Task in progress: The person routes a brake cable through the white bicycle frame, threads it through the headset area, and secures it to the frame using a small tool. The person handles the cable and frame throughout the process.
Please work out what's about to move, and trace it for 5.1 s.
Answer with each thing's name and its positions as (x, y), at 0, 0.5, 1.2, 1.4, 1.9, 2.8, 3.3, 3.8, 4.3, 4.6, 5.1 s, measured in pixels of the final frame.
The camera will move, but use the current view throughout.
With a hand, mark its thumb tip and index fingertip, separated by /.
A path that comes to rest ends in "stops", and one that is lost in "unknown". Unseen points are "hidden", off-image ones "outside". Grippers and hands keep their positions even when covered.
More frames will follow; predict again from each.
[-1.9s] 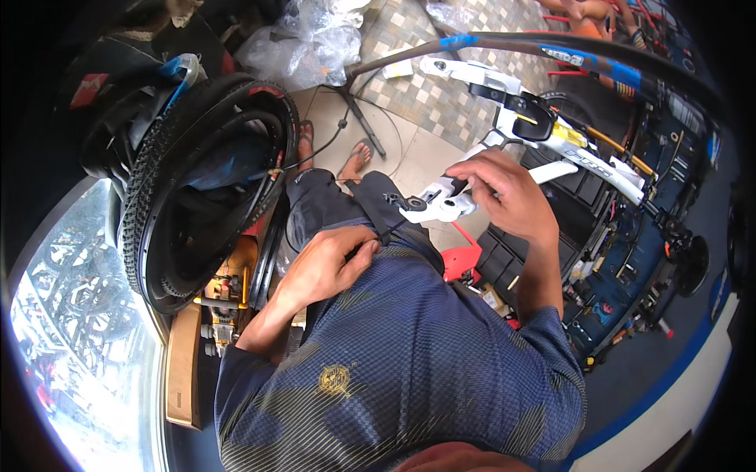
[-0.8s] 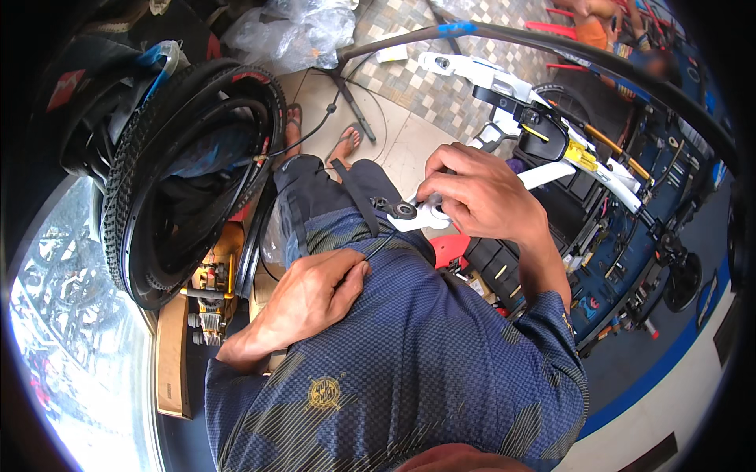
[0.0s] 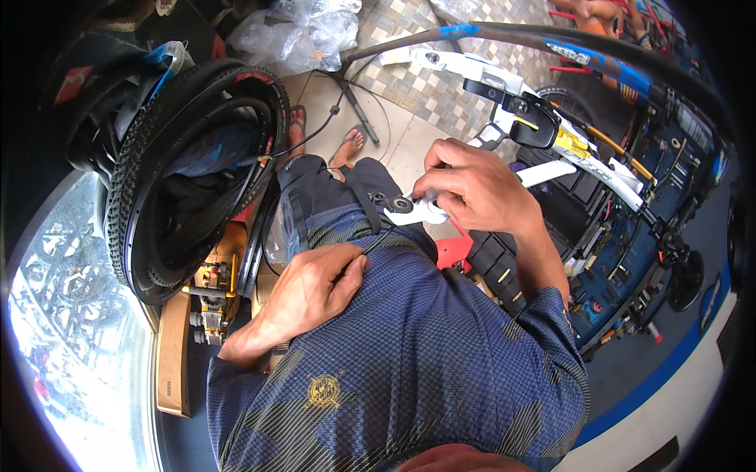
black brake cable: (334, 110) (340, 117) (342, 121) (340, 122) (338, 127) (379, 137) (426, 192) (420, 203) (420, 212) (419, 221) (416, 223)
left hand: (363, 264)/(360, 258) (366, 269)/(365, 262) (369, 266)/(367, 257) (371, 266)/(369, 257) (375, 263)/(375, 253) (352, 244)/(357, 237) (361, 171)/(368, 174) (299, 209)/(307, 214) (358, 177)/(368, 172) (334, 207)/(344, 208) (333, 211)/(346, 210)
right hand: (443, 195)/(429, 194) (447, 193)/(424, 191) (419, 219)/(421, 192) (417, 217)/(423, 192) (417, 215)/(425, 194) (415, 205)/(427, 157) (435, 169)/(481, 126) (425, 164)/(456, 121) (439, 150)/(461, 120) (439, 151)/(461, 124) (446, 157)/(463, 135)

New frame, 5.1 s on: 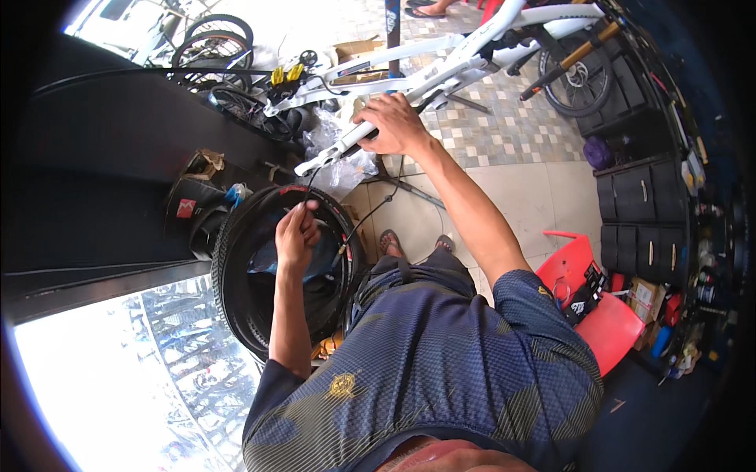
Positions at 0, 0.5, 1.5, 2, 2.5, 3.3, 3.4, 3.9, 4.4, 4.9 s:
black brake cable: (389, 198) (387, 198) (384, 179) (397, 226) (406, 240) (404, 213) (405, 150) hidden hidden hidden
left hand: (300, 205)/(315, 206) (313, 174)/(324, 177) (307, 191)/(317, 201) (304, 220)/(309, 220) (289, 279)/(285, 283) (299, 209)/(296, 214) (304, 196)/(290, 199) (577, 117)/(580, 105) (644, 180)/(648, 173) (631, 149)/(633, 143)
right hand: (363, 142)/(359, 123) (357, 148)/(355, 128) (361, 147)/(361, 132) (424, 199)/(405, 181) (472, 184)/(465, 179) (491, 201)/(487, 192) (502, 188)/(499, 179) (575, 210)/(575, 203) (572, 262)/(568, 266) (623, 209)/(622, 212)

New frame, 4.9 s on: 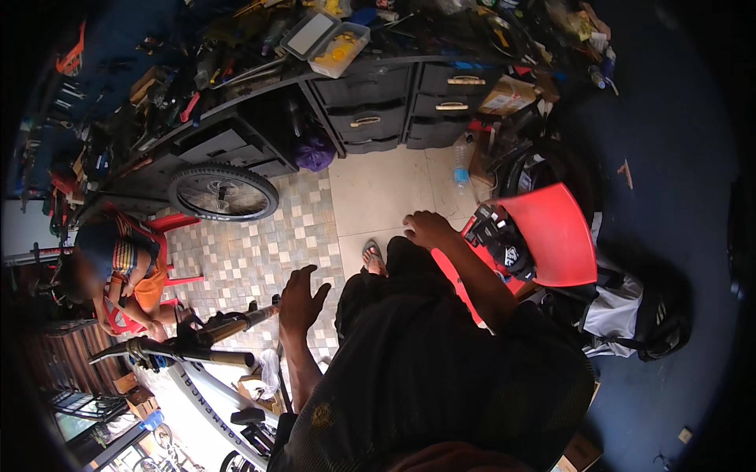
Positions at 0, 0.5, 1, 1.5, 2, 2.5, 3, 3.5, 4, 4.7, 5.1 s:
thin metal pick tool: hidden hidden hidden hidden hidden hidden hidden (191, 129) (142, 285) (138, 328) (162, 374)
left hand: (328, 285)/(314, 266) (333, 203)/(319, 191) (373, 123)/(358, 121) (356, 157)/(343, 158) (334, 124)/(321, 119) (351, 136)/(340, 134) (338, 125)/(327, 124) (269, 167)/(263, 169) (226, 274)/(229, 275) (136, 329)/(140, 324) (173, 379)/(171, 375)
right hand: (407, 235)/(409, 225) (380, 114)/(378, 107) (355, 25)/(349, 25) (361, 30)/(355, 28) (358, 31)/(348, 27) (353, 4)/(350, 2) outside (213, 103)/(194, 112) (146, 263)/(147, 272) (131, 315)/(135, 320) (147, 365)/(152, 368)

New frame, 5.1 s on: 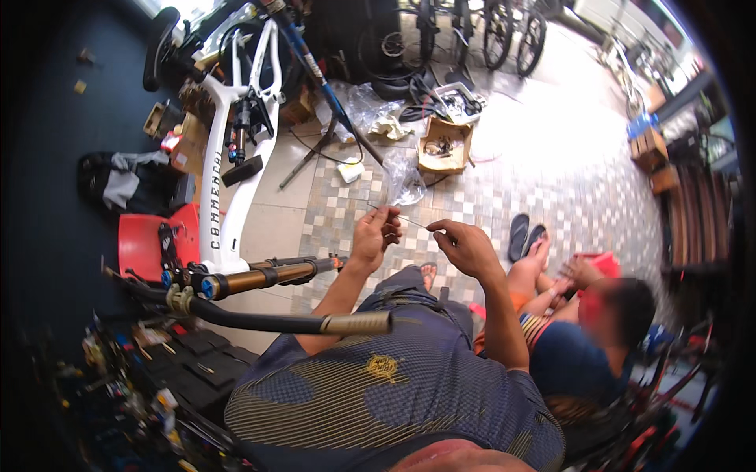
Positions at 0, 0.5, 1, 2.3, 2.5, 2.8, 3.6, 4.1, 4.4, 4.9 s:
thin metal pick tool: (404, 218) (397, 167) (404, 119) (369, 190) (371, 186) (377, 174) (360, 137) (281, 86) stops
left hand: (384, 208)/(396, 213) (370, 171)/(380, 171) (398, 127)/(405, 129) (435, 220)/(429, 230) stops
right hand: (437, 237)/(433, 229) (431, 156)/(424, 155) (436, 109)/(423, 108) (383, 182)/(374, 184) (386, 179)/(376, 180) (392, 168)/(384, 170) (372, 129)/(367, 131) (295, 81)/(293, 79) (286, 81)/(291, 79) (281, 86)/(283, 86)

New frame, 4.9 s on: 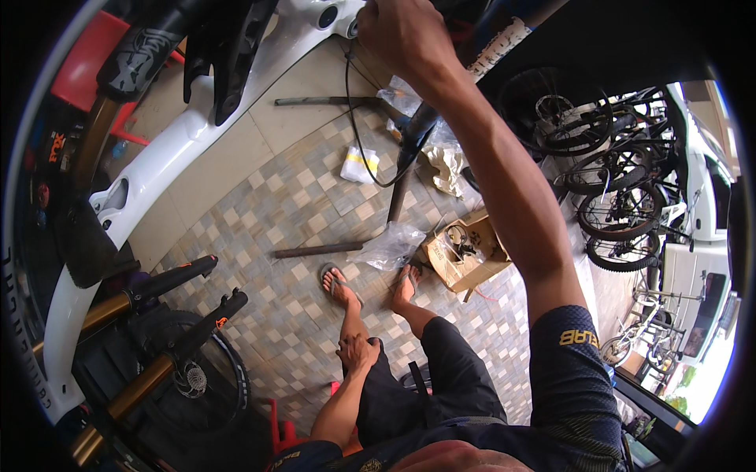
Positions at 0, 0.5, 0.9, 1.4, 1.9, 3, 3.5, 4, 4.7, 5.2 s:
right hand: (370, 2)/(375, 6) (365, 10)/(366, 14) (382, 13)/(389, 14) outside (363, 2)/(368, 2) (398, 3)/(407, 18) (399, 24)/(397, 14) (378, 10)/(376, 2) outside (375, 13)/(385, 17)

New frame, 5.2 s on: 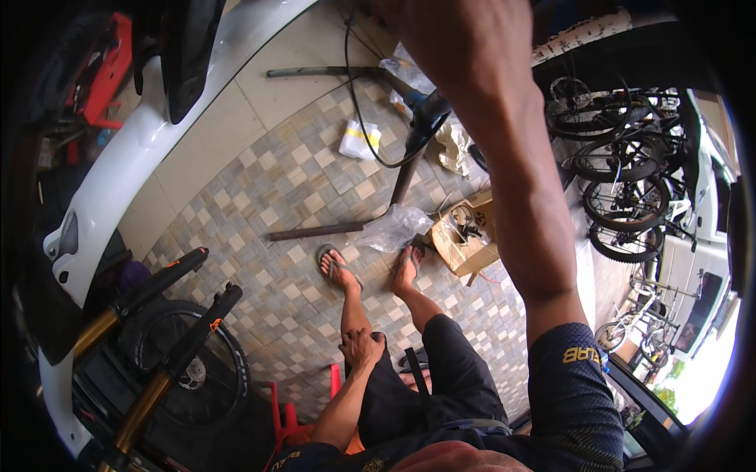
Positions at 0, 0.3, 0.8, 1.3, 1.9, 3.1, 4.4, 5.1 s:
thin metal pick tool: hidden hidden hidden hidden outside hidden hidden (50, 108)
left hand: (380, 335)/(364, 333) (381, 336)/(365, 334) (383, 337)/(367, 334) (384, 337)/(367, 334) (367, 330)/(358, 330) (173, 402)/(170, 392) (33, 218)/(38, 217) unknown
right hand: outside outside outside outside outside (319, 411)/(319, 402) (72, 305)/(75, 296) (40, 146)/(48, 131)

